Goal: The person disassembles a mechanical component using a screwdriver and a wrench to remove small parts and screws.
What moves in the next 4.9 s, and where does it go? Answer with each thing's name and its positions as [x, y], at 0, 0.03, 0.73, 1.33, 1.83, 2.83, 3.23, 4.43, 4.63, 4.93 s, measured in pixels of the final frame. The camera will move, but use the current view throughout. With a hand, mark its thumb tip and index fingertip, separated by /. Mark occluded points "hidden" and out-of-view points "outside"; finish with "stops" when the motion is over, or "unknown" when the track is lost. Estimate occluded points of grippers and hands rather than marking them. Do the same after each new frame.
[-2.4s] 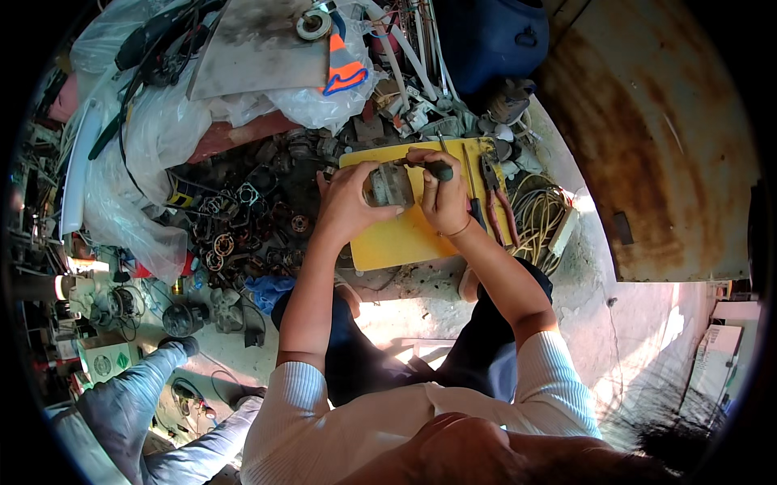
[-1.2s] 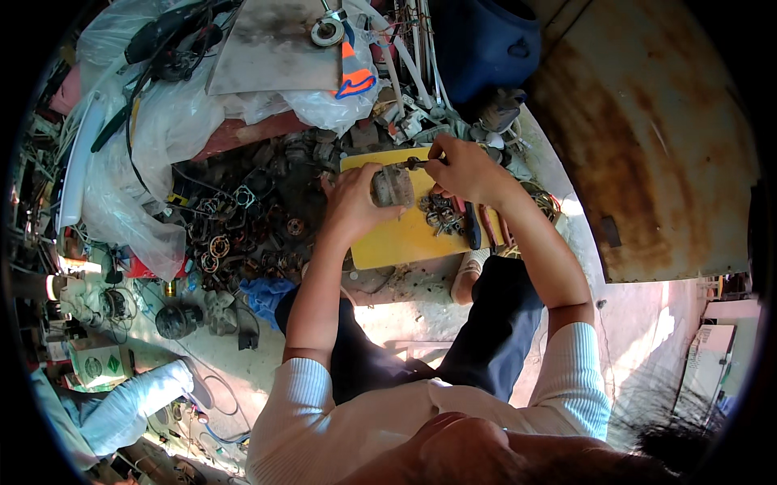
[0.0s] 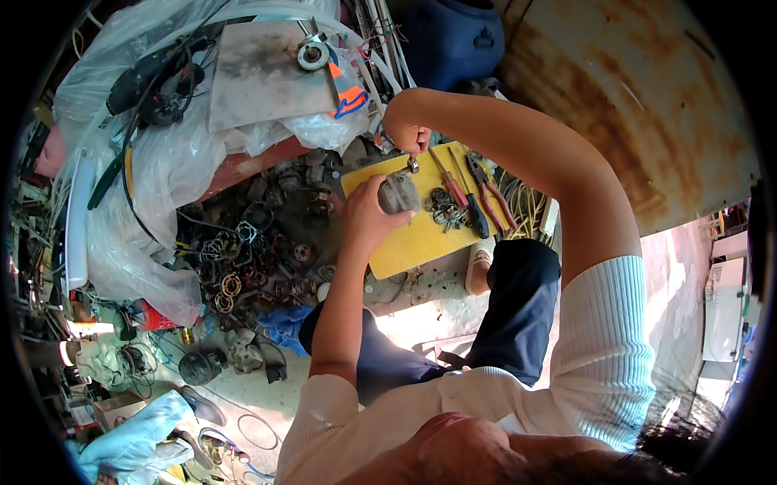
ratchet wrench with dark green handle: [413, 153] [413, 154] [419, 166] [424, 175] [420, 188] [423, 179] [423, 185] [437, 188] [434, 187] [432, 195]
right hand: [416, 160]/[421, 153] [417, 161]/[422, 154] [431, 177]/[421, 164] [442, 198]/[438, 182] [425, 220]/[426, 185] [435, 200]/[425, 179] [428, 204]/[429, 178] [440, 189]/[443, 193] [443, 188]/[444, 190] [447, 203]/[445, 197]

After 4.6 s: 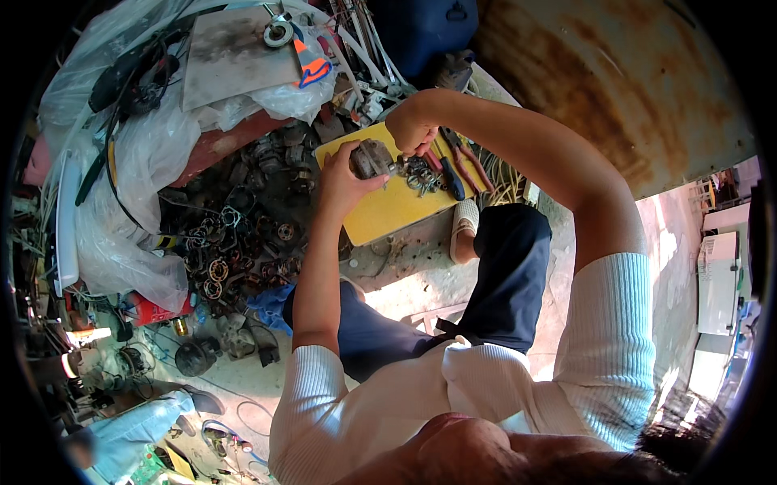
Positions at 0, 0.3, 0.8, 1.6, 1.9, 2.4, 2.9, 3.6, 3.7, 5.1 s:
ratchet wrench with dark green handle: [407, 153] [405, 161] [411, 162] [419, 159] [414, 158] [407, 163] [410, 167] [409, 165] [410, 166] [435, 191]
left hand: [384, 178]/[358, 142] [384, 179]/[359, 143] [384, 177]/[357, 143] [386, 178]/[359, 137] [387, 180]/[360, 138] [388, 178]/[362, 139] [388, 180]/[363, 142] [388, 179]/[360, 139] [389, 179]/[361, 139] [381, 187]/[371, 132]
right hand: [416, 153]/[417, 154] [420, 167]/[418, 162] [426, 182]/[420, 172] [423, 178]/[427, 179] [418, 165]/[417, 166] [424, 170]/[426, 169] [431, 187]/[426, 176] [428, 181]/[420, 172] [429, 184]/[420, 173] [438, 202]/[432, 192]

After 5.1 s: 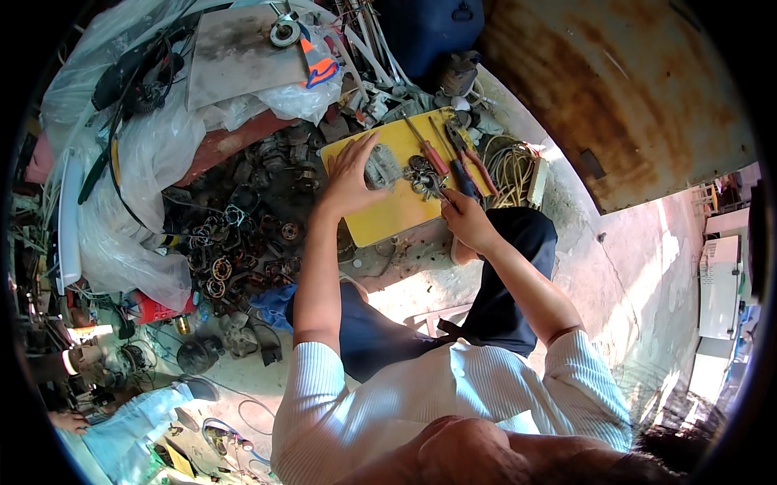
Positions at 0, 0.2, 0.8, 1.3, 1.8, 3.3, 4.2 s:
ratchet wrench with dark green handle: [439, 193] [436, 212] [415, 194] [416, 167] [400, 139] [403, 145] [402, 138]
left hand: [386, 189]/[376, 134] [378, 194]/[375, 144] [375, 207]/[352, 153] [384, 207]/[370, 154] [393, 204]/[369, 160] [392, 196]/[365, 156] [395, 198]/[370, 150]
right hand: [443, 205]/[437, 194] [432, 219]/[426, 206] [414, 202]/[407, 199] [420, 176]/[417, 177] [405, 146]/[404, 147] [410, 145]/[410, 144] [411, 139]/[407, 137]

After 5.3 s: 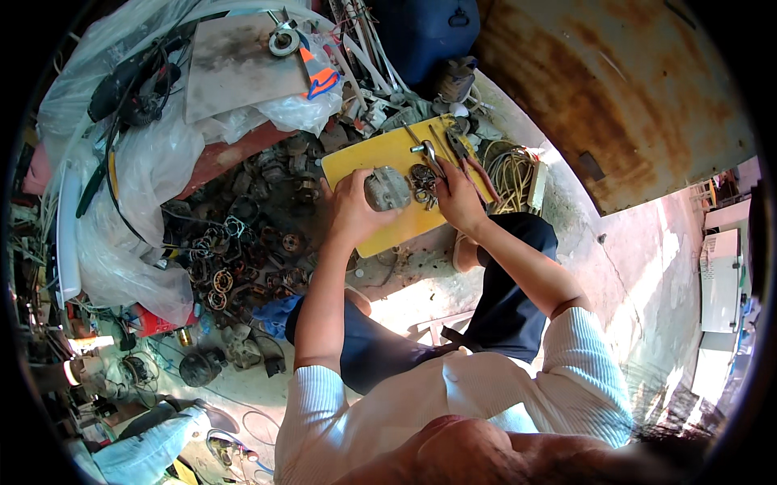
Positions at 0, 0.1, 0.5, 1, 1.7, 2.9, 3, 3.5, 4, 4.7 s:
grey metal motor housing: [387, 189] [385, 185] [378, 179] [374, 178] [383, 169] [376, 172] [381, 172] [380, 179] [386, 183] [377, 182]
ratchet wrench with dark green handle: [436, 166] [440, 166] [424, 176] [411, 160] [407, 163] [414, 161] [417, 158] [403, 144] [412, 157] [403, 161]
left hand: [395, 209]/[369, 169] [391, 204]/[364, 166] [380, 185]/[356, 163] [377, 178]/[352, 163] [388, 190]/[374, 147] [395, 187]/[363, 149] [395, 186]/[365, 152] [391, 184]/[362, 158] [399, 186]/[373, 155] [379, 168]/[358, 157]
right hand: [437, 181]/[435, 159] [443, 182]/[439, 161] [432, 192]/[424, 170] [420, 175]/[409, 162] [412, 183]/[411, 154] [428, 168]/[437, 169] [425, 164]/[433, 165] [409, 144]/[412, 147] [423, 152]/[413, 147] [416, 179]/[398, 152]

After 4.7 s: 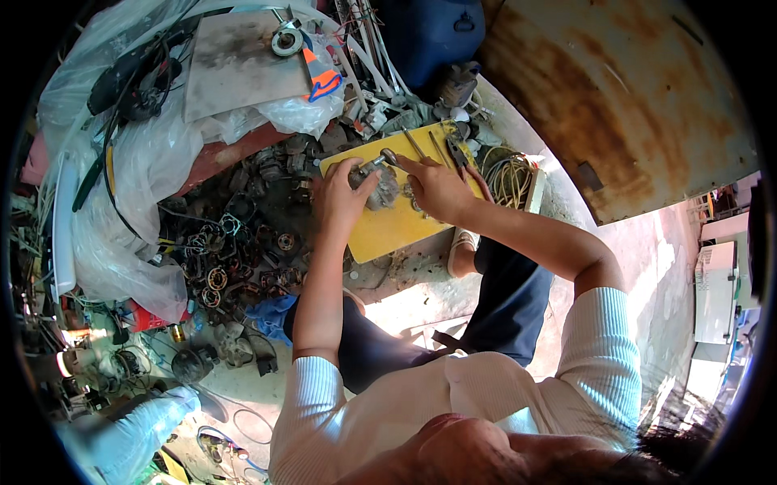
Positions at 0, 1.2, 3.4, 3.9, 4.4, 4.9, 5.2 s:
ratchet wrench with dark green handle: [402, 166] [397, 177] [418, 203] [426, 181] [420, 202] [445, 175] [401, 153]
left hand: [377, 172]/[356, 159] [386, 200]/[359, 165] [385, 201]/[361, 165] [387, 202]/[361, 164] [388, 201]/[361, 166] [383, 204]/[356, 165] [376, 209]/[354, 167]
right hand: [414, 184]/[398, 156] [404, 197]/[401, 171] [424, 225]/[420, 192] [424, 183]/[431, 194] [428, 213]/[419, 195] [445, 184]/[445, 166] [401, 155]/[403, 151]

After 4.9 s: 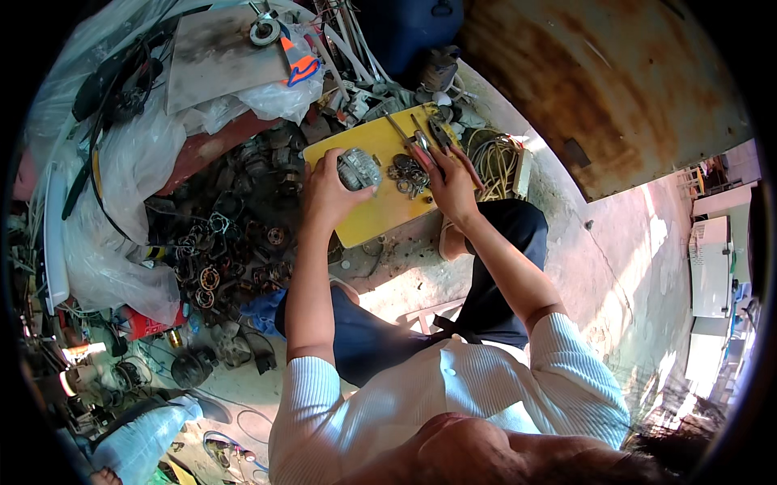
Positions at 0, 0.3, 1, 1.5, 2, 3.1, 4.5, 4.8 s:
grey metal motor housing: [358, 170] [355, 174] [352, 179] [352, 181] [352, 181] [361, 183] [339, 174] [336, 173]
ratchet wrench with dark green handle: [430, 155] [385, 136] [379, 157] stops
long screwdriver with dark blue handle: [435, 153] [435, 153] [437, 157] [433, 169] [412, 211] [408, 188] [402, 192] [398, 195]
left hand: [369, 189]/[341, 152] [363, 194]/[339, 153] [358, 201]/[334, 157] [359, 203]/[340, 155] [359, 202]/[337, 156] [382, 195]/[345, 160] [361, 192]/[322, 152] [361, 192]/[319, 153]
right hand: [431, 166]/[430, 148] [385, 140]/[387, 136] [436, 173]/[449, 157] [442, 189]/[443, 176] [426, 224]/[414, 220] [414, 211]/[404, 192] [404, 202]/[391, 192] [396, 209]/[386, 193]

